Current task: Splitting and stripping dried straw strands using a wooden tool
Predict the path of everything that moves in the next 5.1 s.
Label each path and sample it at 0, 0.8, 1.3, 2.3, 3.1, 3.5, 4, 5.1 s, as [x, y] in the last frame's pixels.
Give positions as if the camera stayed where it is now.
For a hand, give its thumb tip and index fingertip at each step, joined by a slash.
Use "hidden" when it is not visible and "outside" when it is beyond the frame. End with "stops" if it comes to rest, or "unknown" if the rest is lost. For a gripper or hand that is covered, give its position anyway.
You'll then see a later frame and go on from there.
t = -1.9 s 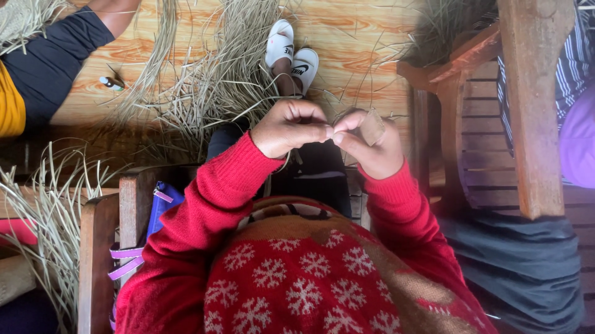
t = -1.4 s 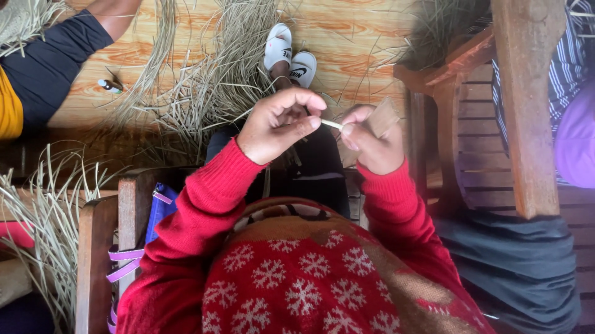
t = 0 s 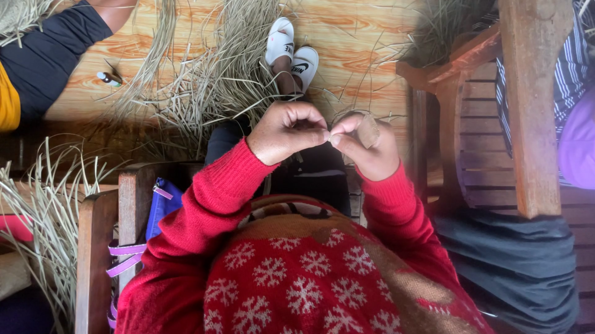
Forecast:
left hand: [330, 137]/[329, 132] [332, 138]/[334, 135] [324, 124]/[321, 114] [320, 134]/[323, 141] [330, 141]/[337, 144] [330, 135]/[335, 129] [334, 133]/[332, 128] [321, 126]/[324, 121]

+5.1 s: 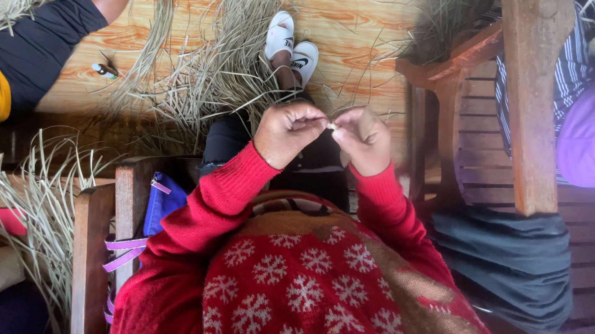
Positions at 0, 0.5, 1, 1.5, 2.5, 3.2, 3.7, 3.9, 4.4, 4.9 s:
flat wooden stripping tool: [365, 127] [371, 135] [366, 134] [358, 134] [352, 131] [359, 137] [363, 136] [361, 133] [365, 134] [358, 136]
dried straw strand: [331, 126] [334, 126] [340, 122] [337, 123] [319, 115] [336, 131] [331, 130] [330, 127] [332, 128] [328, 110]
left hand: [324, 122]/[327, 118] [320, 111]/[329, 102] [341, 126]/[338, 117] [333, 123]/[333, 109] [316, 108]/[319, 109] [323, 125]/[327, 120] [316, 120]/[321, 116] [316, 120]/[320, 116] [315, 118]/[319, 115] [327, 121]/[330, 119]
right hand: [335, 127]/[340, 121] [355, 134]/[358, 134] [343, 131]/[350, 126] [337, 134]/[344, 130] [320, 132]/[323, 133] [340, 142]/[347, 142] [348, 136]/[354, 141] [347, 133]/[344, 124] [339, 136]/[337, 128] [329, 129]/[332, 124]

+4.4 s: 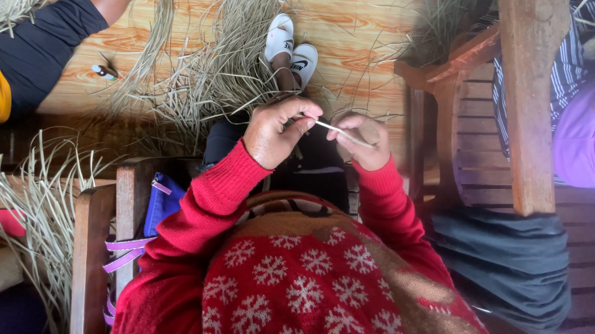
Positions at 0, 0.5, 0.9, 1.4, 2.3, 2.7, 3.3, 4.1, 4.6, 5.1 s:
flat wooden stripping tool: [364, 134] [357, 136] [358, 135] [354, 132] [354, 130] [361, 125] [351, 135] [363, 132] stops
dried straw strand: [332, 128] [328, 111] [313, 115] [317, 113] [318, 121] [325, 137] [323, 128] [328, 139] [325, 142] [329, 136]
left hand: [315, 118]/[319, 115] [327, 121]/[330, 119] [311, 107]/[316, 106] [323, 117]/[323, 111] [320, 119]/[320, 114] [325, 132]/[328, 127] [319, 125]/[321, 120] [323, 127]/[328, 125] [323, 129]/[326, 131] [331, 139]/[330, 127]
right hand: [338, 137]/[337, 128] [329, 129]/[331, 124] [353, 129]/[334, 127] [325, 136]/[324, 136] [324, 132]/[325, 133] [325, 121]/[332, 112] [322, 129]/[326, 127] [326, 129]/[330, 122] [330, 131]/[329, 118] [335, 126]/[335, 121]

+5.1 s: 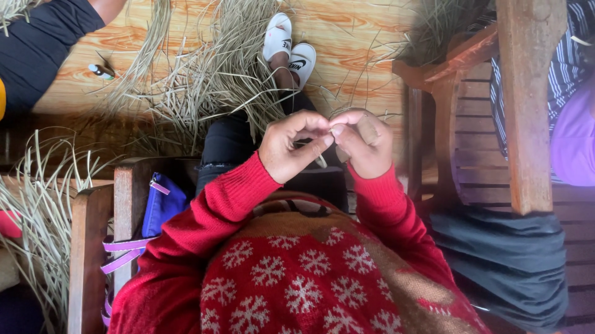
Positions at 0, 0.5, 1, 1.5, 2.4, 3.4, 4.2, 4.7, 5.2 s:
flat wooden stripping tool: [366, 132] [368, 133] [364, 134] [352, 141] [355, 161] [340, 136] [339, 139] [335, 132] [340, 138]
dried straw strand: [328, 135] [330, 129] [331, 132] [325, 135] [309, 130] [296, 125] [291, 112] [293, 100] [288, 109]
left hand: [330, 138]/[329, 126] [328, 133]/[328, 130] [329, 135]/[331, 130] [322, 132]/[325, 126] [293, 101]/[296, 102] [274, 86]/[277, 89] [287, 100]/[291, 108] [299, 109]/[295, 106] [292, 105]/[294, 112]
right hand: [334, 126]/[334, 120] [334, 126]/[336, 124] [335, 126]/[338, 126] [331, 125]/[332, 127] [329, 154]/[330, 156] [323, 137]/[311, 149] [307, 148]/[312, 160] [306, 134]/[307, 144] [309, 146]/[315, 155]

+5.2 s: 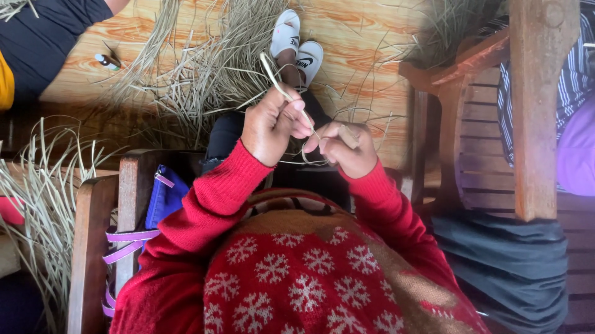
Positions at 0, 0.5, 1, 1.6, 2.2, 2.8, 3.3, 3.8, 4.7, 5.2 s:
flat wooden stripping tool: [348, 137] [334, 171] [379, 130] [406, 120] [330, 86] [421, 63] [305, 92] [415, 83] [305, 90] [383, 89]
dried straw strand: [297, 107] [272, 93] [286, 58] [326, 60] [235, 98] [179, 78] [193, 54] [251, 88] [217, 66] [257, 72]
left hand: [301, 103]/[303, 110] [253, 68]/[257, 72] [290, 69]/[298, 68] [268, 82]/[270, 86] [313, 102]/[305, 109] [265, 106]/[262, 122] [287, 107]/[285, 111] [230, 87]/[220, 106] [300, 93]/[294, 99] [217, 62]/[214, 74]
right hand: [317, 144]/[322, 154] [316, 177]/[320, 182] [360, 117]/[366, 96] [412, 88]/[405, 91] [318, 82]/[325, 88] [419, 53]/[411, 61] [296, 77]/[309, 89] [406, 74]/[410, 94] [290, 65]/[291, 97] [375, 90]/[379, 103]

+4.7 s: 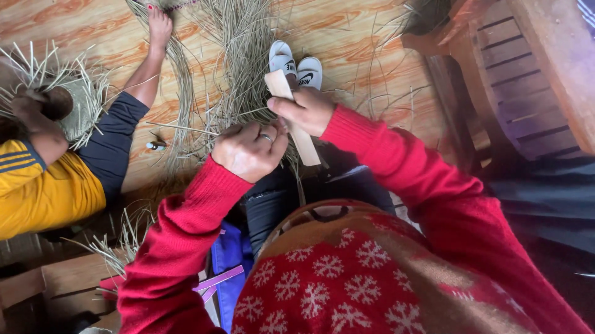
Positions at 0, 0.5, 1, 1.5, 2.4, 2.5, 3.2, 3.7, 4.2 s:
flat wooden stripping tool: [292, 118] [379, 76] [297, 93] [390, 57] [390, 52] [370, 80] [407, 41] [318, 106] hidden
dried straw strand: [209, 133] [240, 125] [280, 120] [232, 132] [280, 100] [281, 97] [249, 138] [263, 120] [169, 172]
left hand: [279, 129]/[277, 134] [205, 132]/[208, 141] [271, 122]/[266, 136] [226, 138]/[224, 143] [270, 139]/[274, 138] [267, 132]/[267, 133] [222, 159]/[232, 143] [230, 133]/[230, 138] [52, 243]/[57, 238]
right hand: [270, 104]/[284, 127] [371, 81]/[382, 90] [287, 90]/[288, 83] [371, 62]/[386, 66] [361, 49]/[361, 52] [353, 66]/[348, 71] [400, 19]/[406, 37] [292, 94]/[301, 110] [329, 77]/[342, 92]

